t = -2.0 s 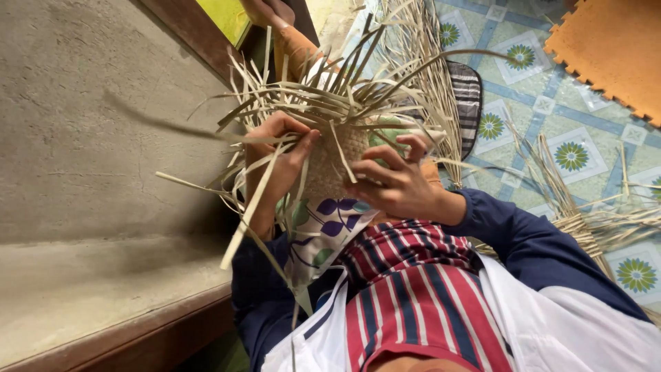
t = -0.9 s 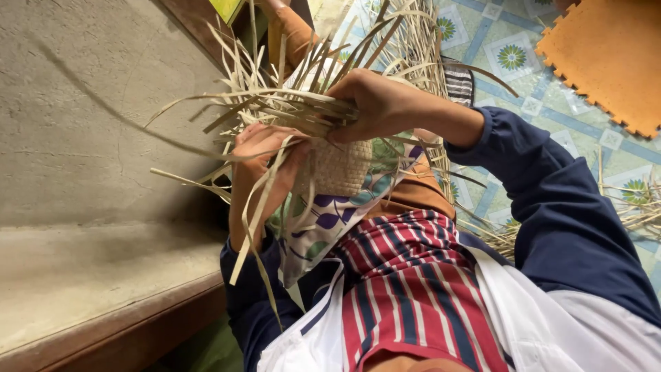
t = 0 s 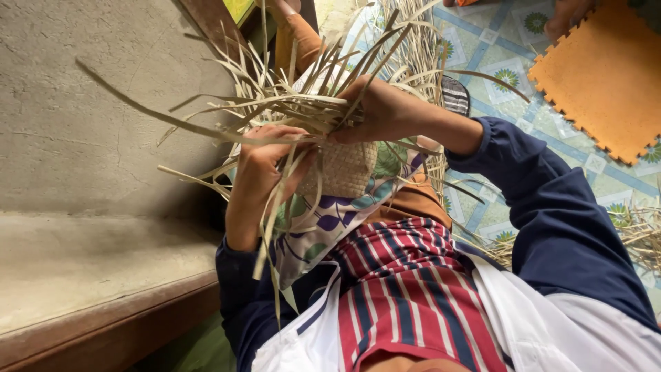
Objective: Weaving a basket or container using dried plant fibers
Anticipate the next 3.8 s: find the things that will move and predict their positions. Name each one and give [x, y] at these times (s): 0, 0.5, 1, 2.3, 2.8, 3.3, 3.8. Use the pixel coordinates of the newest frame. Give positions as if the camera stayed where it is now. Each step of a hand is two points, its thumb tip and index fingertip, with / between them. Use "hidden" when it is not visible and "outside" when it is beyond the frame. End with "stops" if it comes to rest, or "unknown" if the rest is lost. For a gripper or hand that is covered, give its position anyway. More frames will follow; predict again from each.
left hand: [319, 153]/[317, 150] [312, 150]/[319, 145] [317, 147]/[318, 151] [309, 133]/[301, 122] [335, 146]/[336, 146] [331, 167]/[335, 161] [334, 163]/[321, 161]
right hand: [340, 141]/[339, 135] [349, 145]/[349, 145] [337, 147]/[342, 140] [333, 124]/[328, 119] [327, 129]/[332, 126] [333, 140]/[322, 114] [329, 142]/[312, 113]

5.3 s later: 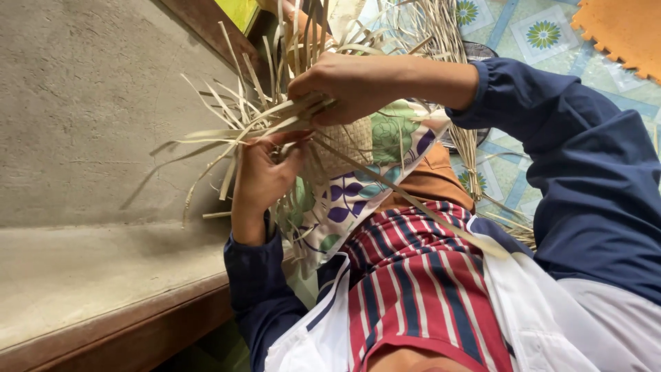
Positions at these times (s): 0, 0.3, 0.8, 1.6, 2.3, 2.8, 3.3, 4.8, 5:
partly woven straw basket: [326, 130] [324, 137] [322, 138] [330, 122] [330, 122] [340, 120] [344, 121] [319, 132] [319, 131]
left hand: [305, 149]/[311, 133] [301, 150]/[305, 138] [302, 153]/[304, 140] [323, 145]/[324, 132] [324, 148]/[322, 135] [339, 149]/[332, 136] [338, 147]/[328, 136] [313, 163]/[317, 163] [312, 168]/[317, 167]
right hand: [320, 116]/[310, 111] [322, 131]/[299, 123] [317, 136]/[299, 128] [343, 160]/[334, 160] [340, 160]/[331, 158] [346, 147]/[351, 143] [357, 160]/[358, 162] [331, 153]/[324, 148] [331, 153]/[324, 151]

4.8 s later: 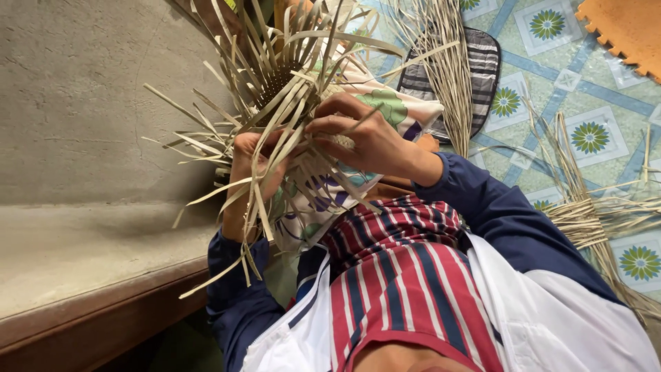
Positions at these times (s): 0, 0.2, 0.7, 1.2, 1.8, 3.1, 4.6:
left hand: [297, 145]/[301, 146] [295, 151]/[301, 150] [307, 146]/[302, 135] [321, 146]/[304, 133] [300, 135]/[303, 136] [315, 148]/[315, 136] [309, 139]/[312, 134]
right hand: [317, 136]/[309, 130] [316, 135]/[309, 133] [314, 139]/[314, 133] [317, 142]/[314, 139] [313, 130]/[311, 126] [313, 135]/[304, 128] [320, 106]/[322, 97]

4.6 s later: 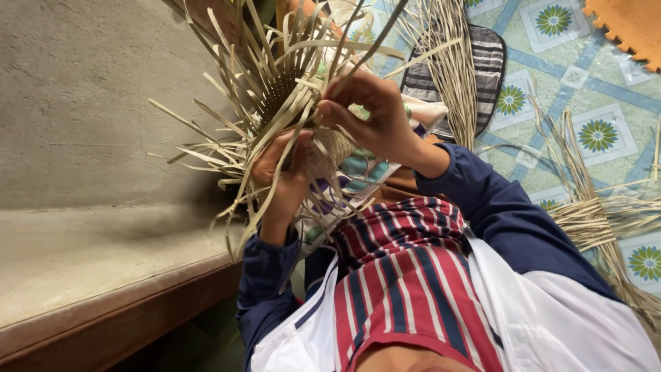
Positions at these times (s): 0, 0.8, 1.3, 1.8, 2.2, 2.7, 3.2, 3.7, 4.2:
partly woven straw basket: [308, 120] [301, 105] [299, 106] [299, 111] [295, 104] [296, 107] [294, 117] [302, 108] [295, 111]
left hand: [309, 141]/[312, 135] [298, 130]/[305, 126] [302, 132]/[304, 126] [310, 128]/[299, 133] [302, 125]/[286, 119] [294, 135]/[275, 128] [292, 128]/[281, 123] [297, 137]/[300, 122] [295, 129]/[280, 126]
right hand: [319, 108]/[320, 99] [312, 143]/[322, 146] [314, 145]/[311, 147] [324, 128]/[312, 130] [311, 119]/[307, 117] [316, 143]/[309, 145] [315, 119]/[307, 111] [300, 109]/[301, 107] [322, 139]/[313, 144]

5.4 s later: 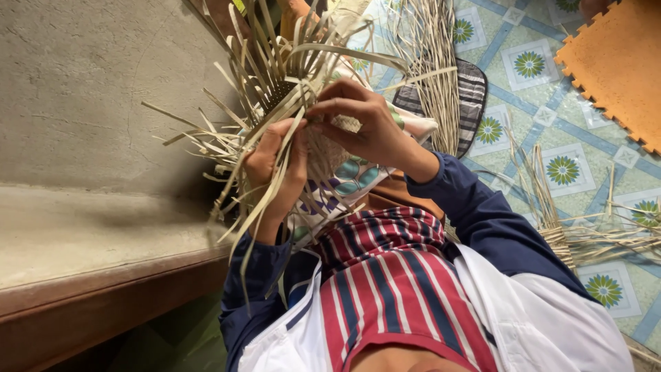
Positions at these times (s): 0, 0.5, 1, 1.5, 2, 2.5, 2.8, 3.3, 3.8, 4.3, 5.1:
partly woven straw basket: [312, 122] [315, 119] [311, 116] [312, 118] [319, 110] [331, 127] [331, 130] [338, 132] [354, 124] [348, 127] [346, 139]
left hand: [302, 130]/[307, 123] [301, 130]/[295, 117] [303, 134]/[281, 119] [318, 131]/[298, 123] [305, 126]/[279, 120] [322, 120]/[306, 94] [317, 120]/[308, 94] [294, 123]/[270, 100] [131, 244]/[125, 260] [431, 361]/[424, 346] [342, 170]/[339, 161]
right hand: [313, 123]/[308, 116] [322, 133]/[323, 136] [320, 153]/[313, 137] [319, 122]/[316, 119] [319, 145]/[315, 144] [343, 149]/[341, 149] [332, 116]/[323, 111] [339, 113]/[339, 115] [374, 99]/[375, 96] [369, 96]/[368, 95] [367, 163]/[367, 162]

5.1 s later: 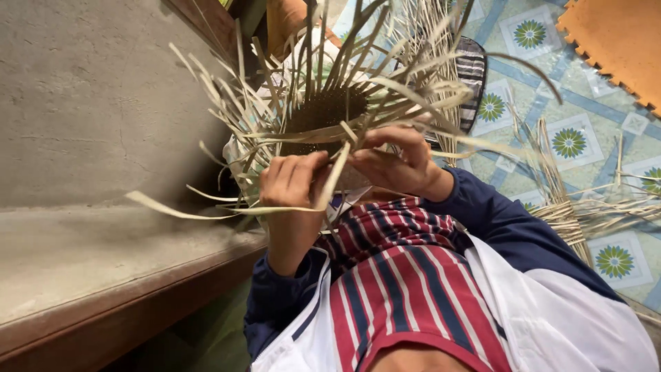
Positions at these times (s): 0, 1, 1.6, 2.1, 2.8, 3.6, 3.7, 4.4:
partly woven straw basket: [333, 132] [326, 125] [328, 125] [327, 127] [326, 125] [326, 118] [326, 121] [325, 128]
left hand: [331, 164]/[327, 155] [323, 152]/[313, 138] [334, 152]/[316, 140] [323, 142]/[323, 141] [327, 147]/[322, 139] [312, 147]/[286, 135] [315, 148]/[287, 135] [321, 155]/[301, 159]
right hand: [356, 155]/[356, 154] [327, 141]/[330, 141] [328, 168]/[336, 158] [362, 170]/[346, 149] [319, 128]/[316, 118] [318, 152]/[320, 157] [317, 155]/[319, 156] [326, 145]/[324, 149]

